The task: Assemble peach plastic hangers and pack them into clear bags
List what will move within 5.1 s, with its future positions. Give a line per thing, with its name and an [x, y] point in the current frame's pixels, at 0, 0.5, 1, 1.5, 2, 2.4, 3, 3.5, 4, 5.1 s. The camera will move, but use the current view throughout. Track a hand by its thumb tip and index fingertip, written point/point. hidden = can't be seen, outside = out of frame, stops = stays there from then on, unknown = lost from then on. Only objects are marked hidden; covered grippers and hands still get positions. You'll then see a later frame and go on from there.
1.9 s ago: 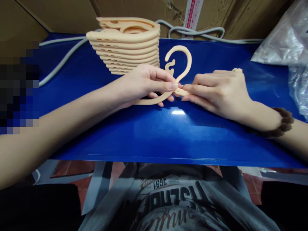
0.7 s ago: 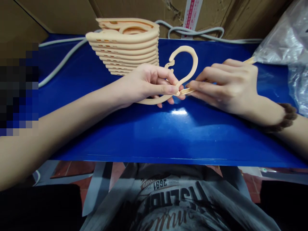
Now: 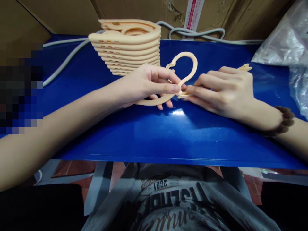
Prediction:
left hand: [189, 91]/[182, 92] [187, 93]/[181, 93] [186, 93]/[182, 93] [186, 92]/[183, 92] [188, 93]/[182, 93] [187, 94]/[181, 93] [184, 95]/[178, 95] [186, 93]/[176, 92] [188, 89]/[180, 91] [186, 91]/[179, 94]
right hand: [184, 96]/[185, 91] [187, 97]/[187, 91] [184, 96]/[187, 92] [184, 96]/[186, 91] [184, 97]/[187, 93] [183, 98]/[188, 94] [183, 100]/[187, 96] stops

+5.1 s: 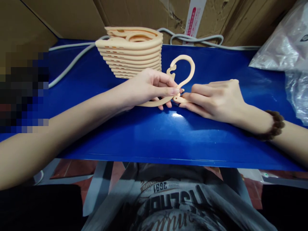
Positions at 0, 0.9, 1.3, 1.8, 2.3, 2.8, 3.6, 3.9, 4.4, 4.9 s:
peach hanger body with hook: [168, 98] [169, 100] [169, 101] [168, 100] [168, 99] [168, 99] [169, 98] [169, 98] [174, 91] [176, 91]
left hand: [186, 94]/[179, 97] [187, 97]/[180, 98] [186, 98]/[181, 100] [183, 99]/[179, 100] [181, 96]/[177, 96] [182, 97]/[176, 96] [184, 93]/[176, 96] [186, 92]/[179, 97] [181, 88]/[183, 99] [183, 90]/[182, 102]

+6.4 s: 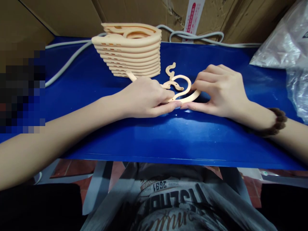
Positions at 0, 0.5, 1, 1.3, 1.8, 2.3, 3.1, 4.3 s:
peach hanger body with hook: [173, 99] [173, 98] [173, 101] [173, 99] [170, 98] [172, 101] [182, 100] [182, 104]
peach slotted hanger arm: [195, 95] [199, 88] [197, 90] [189, 82] [180, 79] [178, 69] [181, 74] [187, 80]
left hand: [178, 103]/[160, 108] [179, 103]/[161, 108] [178, 106]/[158, 109] [178, 102]/[159, 106] [180, 100]/[159, 105] [182, 107]/[168, 102] [182, 100]/[178, 93] [177, 102]/[176, 101]
right hand: [179, 106]/[191, 94] [180, 105]/[188, 82] [179, 108]/[184, 83] [179, 103]/[183, 80] [185, 94]/[171, 83] [188, 93]/[177, 90] [184, 91]/[186, 89] [191, 88]/[189, 83]

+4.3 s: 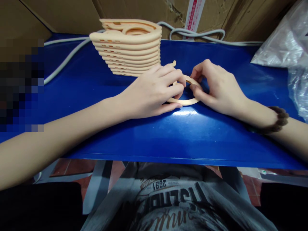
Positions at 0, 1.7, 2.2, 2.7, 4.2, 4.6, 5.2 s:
peach hanger body with hook: [182, 103] [180, 103] [192, 88] [199, 86] [191, 95] stops
peach slotted hanger arm: [188, 78] [179, 77] [204, 54] [212, 49] [204, 56] [203, 58] [203, 58]
small curved peach hanger clip: [165, 84] [165, 84] [165, 84] [164, 88] [170, 87] [171, 91] [164, 93]
right hand: [192, 86]/[189, 81] [182, 107]/[182, 103] [191, 91]/[189, 88] [187, 89]/[188, 80] [184, 100]/[178, 90] stops

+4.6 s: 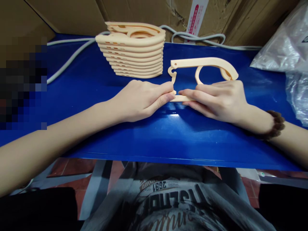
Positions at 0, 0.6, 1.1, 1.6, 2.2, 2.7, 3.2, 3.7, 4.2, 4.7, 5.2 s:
peach slotted hanger arm: [205, 62] [205, 62] [204, 63] [204, 64] [203, 65] [203, 65] [203, 65] [203, 65] [203, 65] [203, 66] [201, 67]
small curved peach hanger clip: [173, 92] [167, 95] [166, 96] [165, 97] [165, 96] [165, 97] [165, 97] [165, 98] [165, 98] [167, 100] [168, 100]
left hand: [174, 95]/[168, 100] [172, 103]/[165, 100] [173, 105]/[161, 104] [172, 105]/[162, 103] [171, 102]/[163, 100] [171, 104]/[161, 101] [170, 104]/[162, 101] [170, 105]/[160, 104] [171, 104]/[162, 101] [169, 102]/[165, 95] [168, 100]/[166, 89]

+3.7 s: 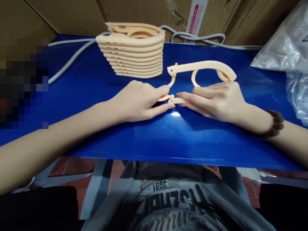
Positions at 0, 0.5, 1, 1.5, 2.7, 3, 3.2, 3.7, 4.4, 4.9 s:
peach hanger body with hook: [191, 101] [191, 100] [191, 100] [190, 99] [190, 105] [189, 112] [187, 111] [183, 109] [184, 98] [178, 101]
peach slotted hanger arm: [202, 65] [203, 65] [202, 66] [201, 67] [192, 77] [207, 70] [210, 64] [197, 63] [196, 71] [197, 71]
small curved peach hanger clip: [165, 98] [165, 97] [167, 99] [168, 100] [164, 106] [158, 116] [154, 116] [150, 117] [167, 98] [176, 87]
left hand: [170, 105]/[160, 103] [171, 104]/[162, 101] [169, 102]/[165, 95] [168, 100]/[166, 89] [171, 109]/[156, 102] [170, 121]/[151, 111] [164, 121]/[146, 112] [161, 124]/[141, 115] [161, 88]/[168, 85] [163, 89]/[170, 82]
right hand: [183, 103]/[179, 94] [183, 103]/[180, 96] [184, 104]/[179, 94] [184, 104]/[178, 95] [181, 110]/[174, 107] [184, 110]/[184, 103] [188, 93]/[189, 92] [194, 81]/[187, 70] [194, 79]/[189, 78] [197, 78]/[187, 78]

